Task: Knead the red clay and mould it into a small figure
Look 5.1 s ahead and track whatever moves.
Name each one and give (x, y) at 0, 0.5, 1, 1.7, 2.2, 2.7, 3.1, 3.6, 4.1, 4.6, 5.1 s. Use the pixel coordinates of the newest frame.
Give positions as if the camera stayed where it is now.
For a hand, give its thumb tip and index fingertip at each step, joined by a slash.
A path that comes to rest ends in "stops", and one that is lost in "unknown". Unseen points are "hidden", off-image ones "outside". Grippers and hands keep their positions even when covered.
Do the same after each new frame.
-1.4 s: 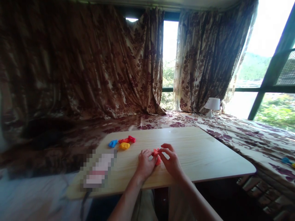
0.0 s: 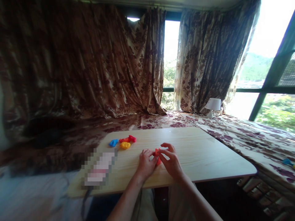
left hand: (158, 155)/(160, 154) (158, 155)/(160, 154) (157, 155)/(160, 154) (157, 153)/(159, 153) (157, 152)/(160, 152) (155, 151)/(157, 149) (152, 149)/(154, 148) (153, 151)/(155, 151) stops

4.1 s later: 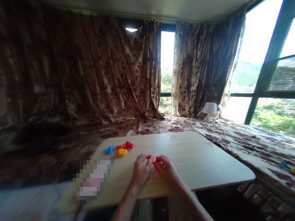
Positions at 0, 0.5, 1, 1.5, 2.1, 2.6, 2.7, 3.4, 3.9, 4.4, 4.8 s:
orange-red clay figure: (154, 161) (154, 162) (154, 162) (158, 159) (155, 159) (151, 161) (151, 161) (153, 161) (152, 158) (152, 156) (153, 154)
left hand: (152, 158)/(154, 158) (152, 158)/(152, 157) (151, 157)/(154, 158) (149, 156)/(152, 154) (152, 159)/(154, 157) (150, 164)/(150, 163) (150, 165)/(150, 163) (153, 166)/(154, 162) (152, 165)/(153, 161) (153, 161)/(152, 157) (154, 158)/(154, 154)
right hand: (155, 162)/(153, 163) (156, 163)/(154, 164) (155, 163)/(153, 164) (157, 158)/(156, 159) (157, 163)/(153, 161) (155, 165)/(153, 161) (155, 166)/(152, 162) (158, 162)/(154, 159) (155, 161)/(153, 161) (158, 158)/(155, 156) (158, 159)/(156, 159)

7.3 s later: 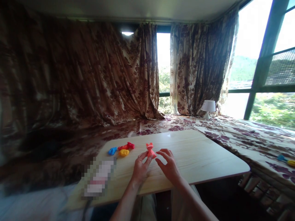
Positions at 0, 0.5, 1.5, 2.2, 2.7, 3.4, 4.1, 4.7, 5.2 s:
right hand: (157, 158)/(155, 153) (158, 158)/(153, 157) (157, 159)/(154, 157) (158, 158)/(154, 160) (158, 159)/(155, 154) (156, 160)/(154, 154) (158, 159)/(154, 160) (158, 159)/(153, 156) (158, 158)/(154, 159)

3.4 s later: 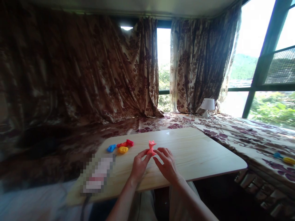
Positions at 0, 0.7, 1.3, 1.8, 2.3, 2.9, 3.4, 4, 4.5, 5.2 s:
right hand: (155, 157)/(152, 151) (156, 156)/(153, 157) (156, 156)/(152, 153) (157, 155)/(153, 156) (157, 155)/(153, 155) (156, 156)/(152, 154) (155, 157)/(152, 157) (155, 158)/(151, 155) stops

